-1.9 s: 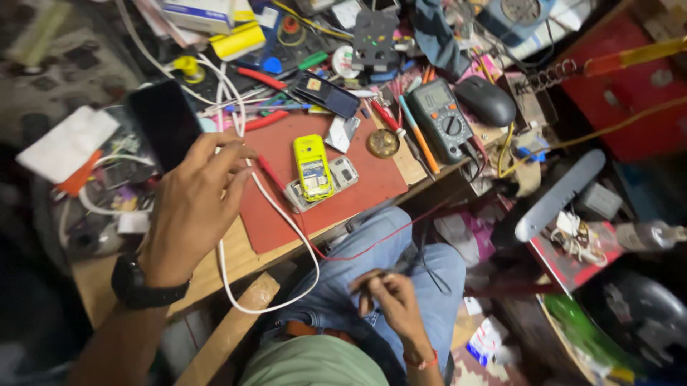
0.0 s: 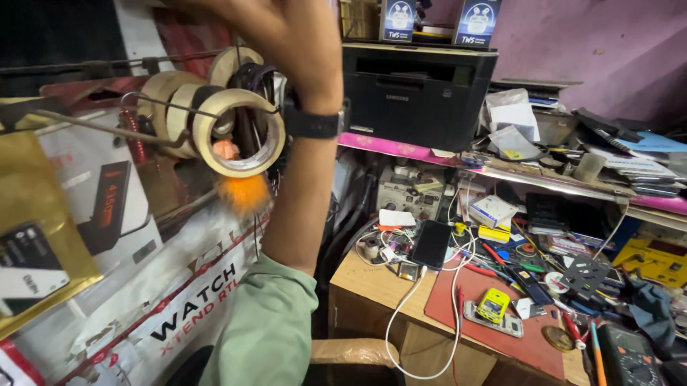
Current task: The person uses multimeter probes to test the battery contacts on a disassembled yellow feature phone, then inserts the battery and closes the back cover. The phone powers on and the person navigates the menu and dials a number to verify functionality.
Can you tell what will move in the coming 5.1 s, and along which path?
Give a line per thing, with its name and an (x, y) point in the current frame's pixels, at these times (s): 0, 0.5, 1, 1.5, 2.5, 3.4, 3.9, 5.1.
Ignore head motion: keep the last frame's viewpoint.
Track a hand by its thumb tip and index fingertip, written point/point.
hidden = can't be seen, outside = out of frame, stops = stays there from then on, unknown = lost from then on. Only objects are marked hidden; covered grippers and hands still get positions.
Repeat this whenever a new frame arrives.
yellow feature phone: (493, 306) (493, 306) (493, 306) (493, 306) (493, 306) (493, 306) (492, 289) (480, 295)
black phone battery: hidden hidden hidden (514, 359) (499, 297) (510, 324) (531, 349) (474, 285)
silver anti-static bag: hidden hidden hidden (498, 379) (487, 269) (469, 264) stops

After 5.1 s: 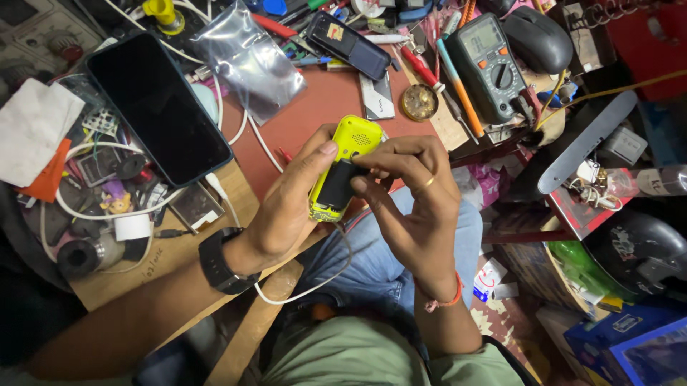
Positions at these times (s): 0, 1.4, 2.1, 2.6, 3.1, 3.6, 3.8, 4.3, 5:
yellow feature phone: (345, 168) (333, 159) (325, 156) (325, 158) (332, 156) (332, 158) (332, 151) (330, 149) (323, 145)
black phone battery: (340, 183) (324, 182) (317, 179) (313, 186) (322, 182) (317, 187) (318, 182) (320, 178) (316, 171)
left hand: (327, 142)/(367, 136) (311, 139)/(349, 131) (300, 135)/(336, 124) (300, 140)/(335, 132) (310, 139)/(348, 127) (309, 142)/(355, 118) (311, 138)/(355, 115) (305, 134)/(351, 95) (302, 123)/(343, 97)
right hand: (355, 181)/(362, 158) (340, 173)/(346, 152) (331, 171)/(336, 149) (330, 182)/(330, 164) (338, 182)/(340, 164) (338, 181)/(344, 165) (337, 174)/(341, 159) (333, 176)/(348, 154) (332, 168)/(337, 144)

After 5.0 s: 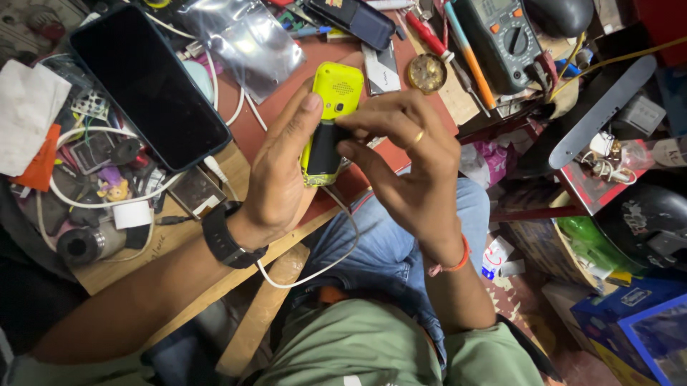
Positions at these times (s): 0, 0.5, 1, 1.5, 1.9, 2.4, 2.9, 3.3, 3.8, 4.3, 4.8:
yellow feature phone: (330, 122) (325, 123) (330, 132) (363, 137) (371, 139) (387, 152) (374, 171) (373, 176) (364, 151) (353, 134) (354, 118)
black phone battery: (324, 148) (321, 148) (323, 159) (356, 161) hidden hidden hidden hidden hidden (363, 153) hidden
left hand: (307, 96)/(351, 67) (302, 98)/(347, 78) (309, 109)/(347, 81) (347, 142)/(369, 119) (360, 149)/(373, 121) (384, 163)/(394, 134) (367, 177)/(380, 148) (369, 181)/(374, 158) (364, 164)/(361, 146) (339, 133)/(354, 120) (342, 133)/(337, 103)
right hand: (341, 145)/(346, 117) (337, 141)/(343, 117) (339, 157)/(344, 133) (371, 163)/(421, 127) (377, 162)/(404, 130) (391, 170)/(406, 142) (378, 184)/(389, 156) (376, 187)/(389, 164) (374, 168)/(386, 146) (346, 189)/(384, 138) (363, 152)/(352, 127)

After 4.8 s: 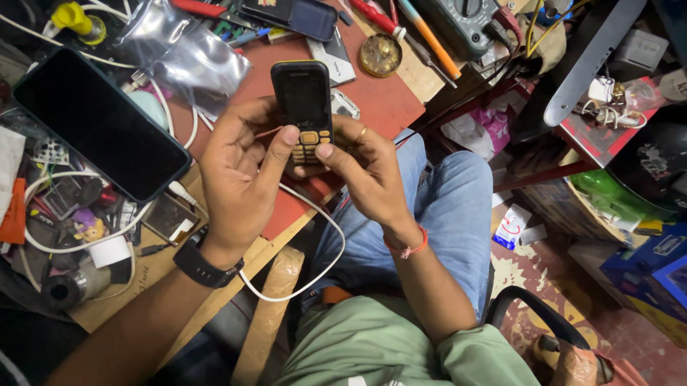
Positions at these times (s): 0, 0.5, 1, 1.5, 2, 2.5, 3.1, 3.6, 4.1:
left hand: (291, 132)/(281, 103) (282, 124)/(285, 106) stops
right hand: (323, 148)/(308, 123) (329, 138)/(310, 124) (332, 137)/(312, 125) (331, 137)/(313, 127) (332, 137)/(314, 125) (331, 139)/(313, 127) (331, 140)/(314, 124) (329, 141)/(314, 124) (331, 139)/(324, 107)

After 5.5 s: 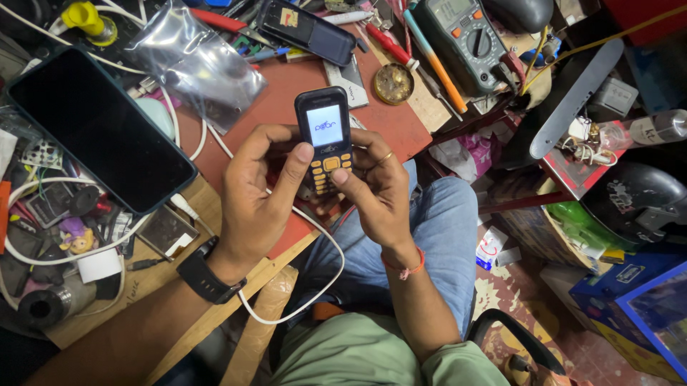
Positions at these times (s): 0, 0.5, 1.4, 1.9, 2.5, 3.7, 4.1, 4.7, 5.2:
left hand: (306, 151)/(308, 140) (317, 153)/(315, 135) (321, 158)/(318, 139) stops

